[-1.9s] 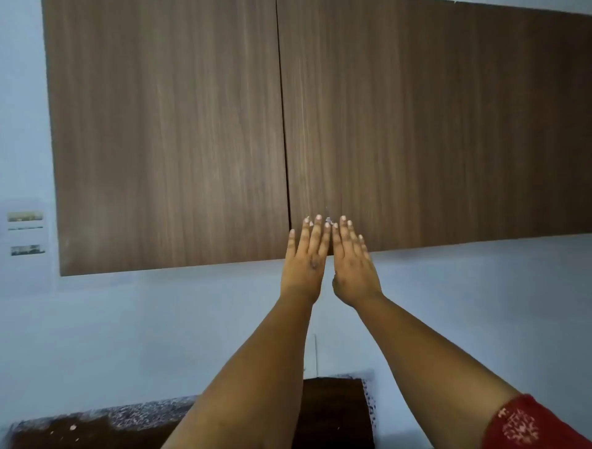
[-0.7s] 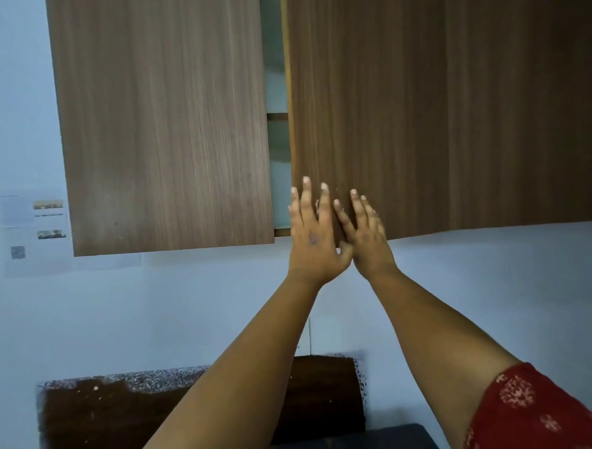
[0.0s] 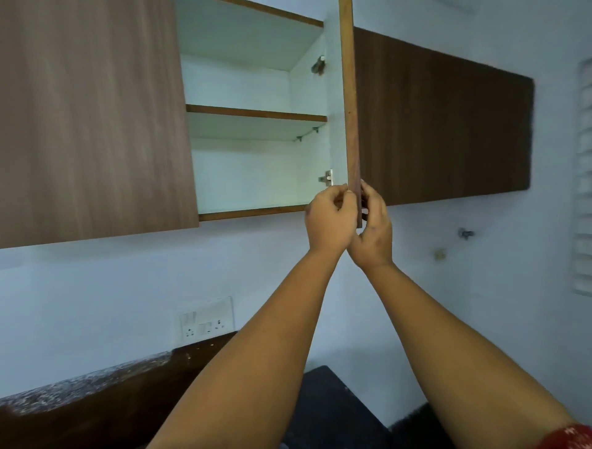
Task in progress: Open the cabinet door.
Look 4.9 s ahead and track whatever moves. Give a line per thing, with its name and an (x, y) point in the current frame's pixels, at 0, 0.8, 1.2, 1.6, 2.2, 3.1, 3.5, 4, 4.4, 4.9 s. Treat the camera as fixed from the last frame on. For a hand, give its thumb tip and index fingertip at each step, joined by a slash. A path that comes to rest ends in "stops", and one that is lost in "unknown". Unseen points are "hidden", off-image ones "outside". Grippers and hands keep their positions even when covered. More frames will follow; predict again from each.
wooden cabinet door: (344, 102) (385, 95) (380, 97) (373, 120) stops
wooden cabinet door: (88, 109) (88, 109) (88, 109) (88, 109) (88, 109) (57, 109) outside outside outside hidden
left hand: (347, 190)/(358, 191) (482, 201)/(453, 179) (454, 198)/(442, 176) (315, 192)/(296, 165) (179, 235)/(153, 191) (193, 233)/(157, 199) (139, 247)/(102, 212) outside outside unknown
right hand: (337, 211)/(358, 182) (484, 187)/(481, 174) (459, 186)/(471, 160) (320, 197)/(327, 173) (186, 207)/(199, 188) (176, 198)/(188, 197) (121, 205)/(137, 201) outside outside outside

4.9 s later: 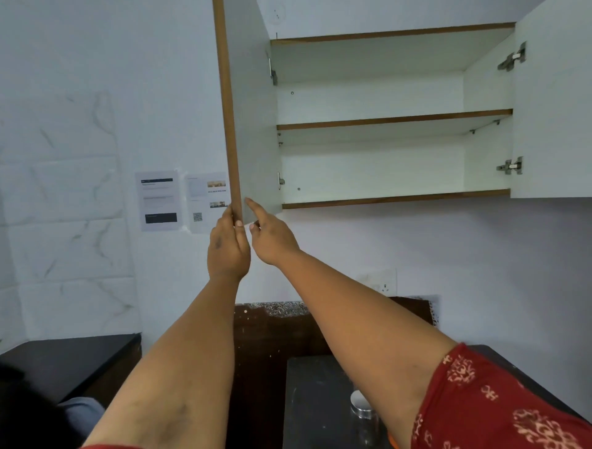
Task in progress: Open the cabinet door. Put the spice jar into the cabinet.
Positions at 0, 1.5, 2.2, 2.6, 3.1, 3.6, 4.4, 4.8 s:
wooden cabinet door: (250, 111) hidden hidden (234, 153) stops
jar of red chilli powder: hidden (403, 413) (401, 389) (388, 331) (380, 305) (369, 295) (346, 248) (328, 181)
left hand: (236, 221)/(231, 208) (391, 423)/(370, 402) (381, 394)/(373, 395) (400, 349)/(373, 339) (366, 299)/(375, 311) (360, 288)/(365, 299) (330, 244)/(340, 251) (311, 178)/(322, 183)
right hand: (254, 220)/(248, 197) (417, 412)/(422, 395) (388, 381)/(406, 371) (396, 302)/(392, 324) (383, 295)/(378, 301) (377, 289)/(374, 292) (335, 255)/(343, 252) (318, 189)/(329, 180)

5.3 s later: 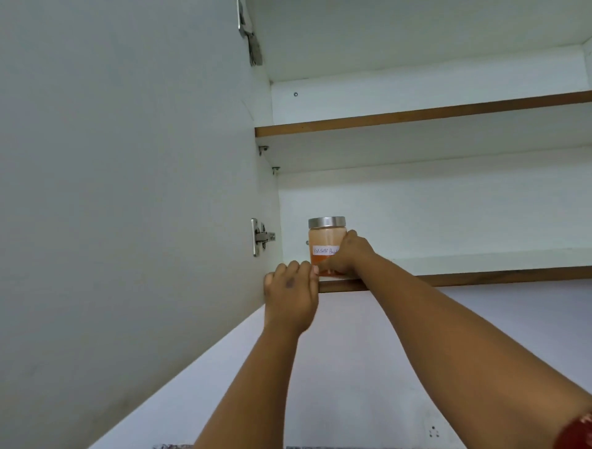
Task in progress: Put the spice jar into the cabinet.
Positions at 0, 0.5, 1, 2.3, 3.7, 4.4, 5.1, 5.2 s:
jar of red chilli powder: (327, 246) (286, 249) (288, 248) (295, 249) stops
left hand: (310, 269)/(307, 280) (307, 269)/(305, 276) (308, 270)/(306, 275) (324, 305)/(310, 281) outside outside outside outside
right hand: (312, 265)/(342, 241) (295, 260)/(298, 259) (294, 265)/(297, 259) (343, 285)/(340, 270) outside outside outside outside

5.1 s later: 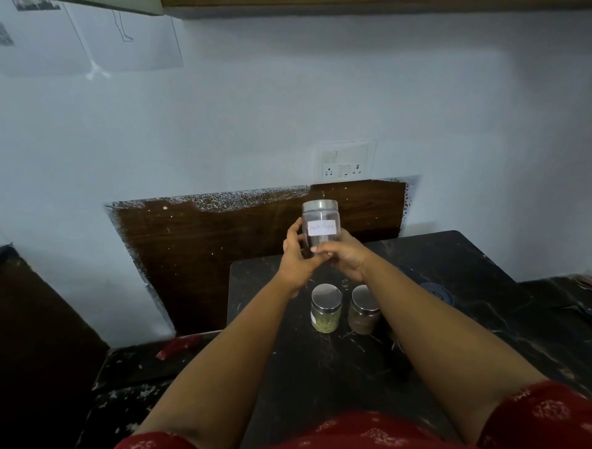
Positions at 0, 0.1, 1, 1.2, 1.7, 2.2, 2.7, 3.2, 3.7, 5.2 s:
jar of black pepper: (322, 229) (322, 229) outside outside outside outside stops
jar of green fennel seeds: (326, 308) (326, 308) (326, 308) (326, 308) (326, 308) (326, 308) (326, 308) (326, 308) (323, 305) (331, 242)
left hand: (330, 253)/(302, 218) (330, 256)/(303, 221) outside outside (251, 18)/outside (254, 24)/outside (262, 37)/outside (306, 199)/(298, 153) (308, 308)/(289, 280) (328, 225)/(317, 241)
right hand: (311, 252)/(313, 229) (312, 255)/(315, 229) outside outside outside outside outside (304, 200)/(311, 188) (308, 312)/(325, 286) (324, 219)/(324, 235)

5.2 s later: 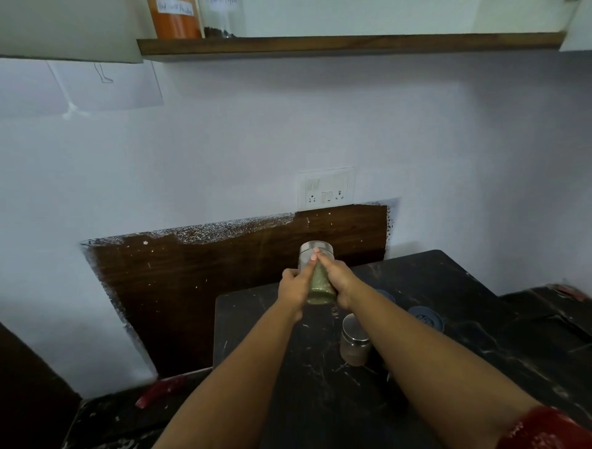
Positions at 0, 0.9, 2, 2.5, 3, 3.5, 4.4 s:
jar of green fennel seeds: (318, 272) (356, 240) outside (272, 2) (266, 4) stops
left hand: (314, 256)/(304, 271) (330, 229)/(346, 236) (293, 11)/(243, 4) (273, 49)/(241, 29) (276, 59)/(239, 30) (282, 75)/(235, 24) (350, 330)/(318, 305)
right hand: (310, 250)/(311, 264) (363, 217)/(343, 232) (298, 7)/outside (261, 32)/(277, 26) (257, 36)/(275, 27) (292, 19)/(301, 43) (355, 348)/(348, 310)

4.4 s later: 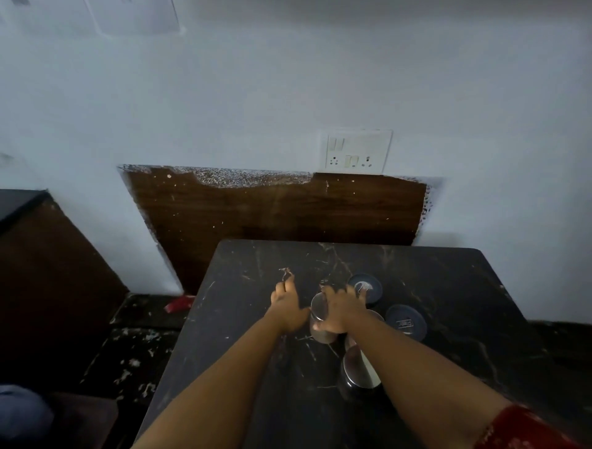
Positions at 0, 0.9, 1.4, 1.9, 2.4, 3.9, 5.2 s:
jar of brown cinnamon: (324, 318) (337, 248) (349, 236) (373, 59) outside outside hidden
left hand: (312, 308)/(291, 275) (323, 248)/(317, 241) (320, 228)/(325, 229) (332, 67)/(341, 77) outside outside (343, 334)/(320, 303)
right hand: (312, 328)/(324, 288) (336, 225)/(324, 234) (326, 240)/(332, 230) (330, 104)/(358, 73) outside outside (382, 295)/(397, 275)

